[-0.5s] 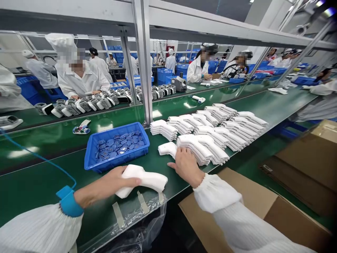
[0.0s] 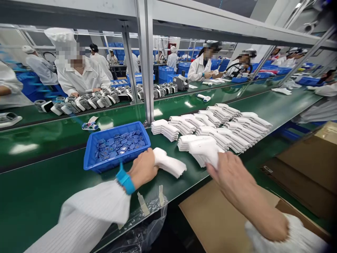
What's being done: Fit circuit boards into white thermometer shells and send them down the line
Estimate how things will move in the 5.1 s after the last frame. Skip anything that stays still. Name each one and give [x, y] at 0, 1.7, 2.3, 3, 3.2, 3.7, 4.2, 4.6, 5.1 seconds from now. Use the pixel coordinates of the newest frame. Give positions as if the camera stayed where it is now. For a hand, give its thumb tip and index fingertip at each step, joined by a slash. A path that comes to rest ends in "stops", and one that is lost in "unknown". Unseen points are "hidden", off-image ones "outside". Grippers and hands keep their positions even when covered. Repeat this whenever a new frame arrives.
stack of white thermometer shells: [206, 150] [196, 147] stops
thermometer half with circuit board: [91, 124] hidden [71, 211] [88, 210] [88, 212] [84, 211] [83, 218] [72, 221] [88, 230]
white thermometer cover shell: [167, 160] [171, 149] [158, 167] [158, 167] [158, 167] [158, 167] [100, 208] [91, 211] [102, 216]
white thermometer shell: [168, 167] [154, 170] stops
right hand: [206, 163]/[214, 166] [167, 154]/[177, 145] [117, 191]/[115, 186] [133, 191]/[143, 190] [149, 181]/[157, 171] [154, 178]/[162, 168] [105, 214]/[106, 199] [72, 198]/[89, 203] [74, 196]/[94, 214]

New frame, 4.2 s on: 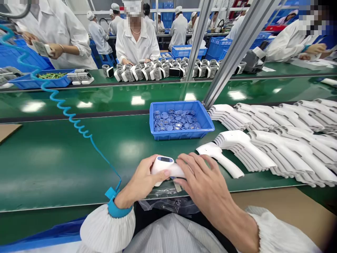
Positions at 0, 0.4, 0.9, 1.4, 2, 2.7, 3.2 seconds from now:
thermometer half with circuit board: [167, 171] [164, 169] [173, 181] [165, 179] [138, 148] [168, 149] [173, 158]
white thermometer cover shell: [168, 167] [163, 167] [174, 174] [164, 174] [139, 147] [167, 148] [172, 156]
small blue cap: hidden hidden hidden hidden [178, 113] [173, 142] hidden
left hand: [173, 173]/[170, 165] [173, 175]/[169, 167] [182, 191]/[176, 178] [162, 186]/[156, 185] [137, 152]/[133, 149] [170, 152]/[169, 152] [170, 156]/[169, 155]
right hand: [178, 174]/[178, 163] [160, 152]/[168, 161] [168, 152]/[178, 172] [174, 136]/[176, 150] [177, 114]/[173, 115] [175, 145]/[163, 137] [184, 152]/[176, 150]

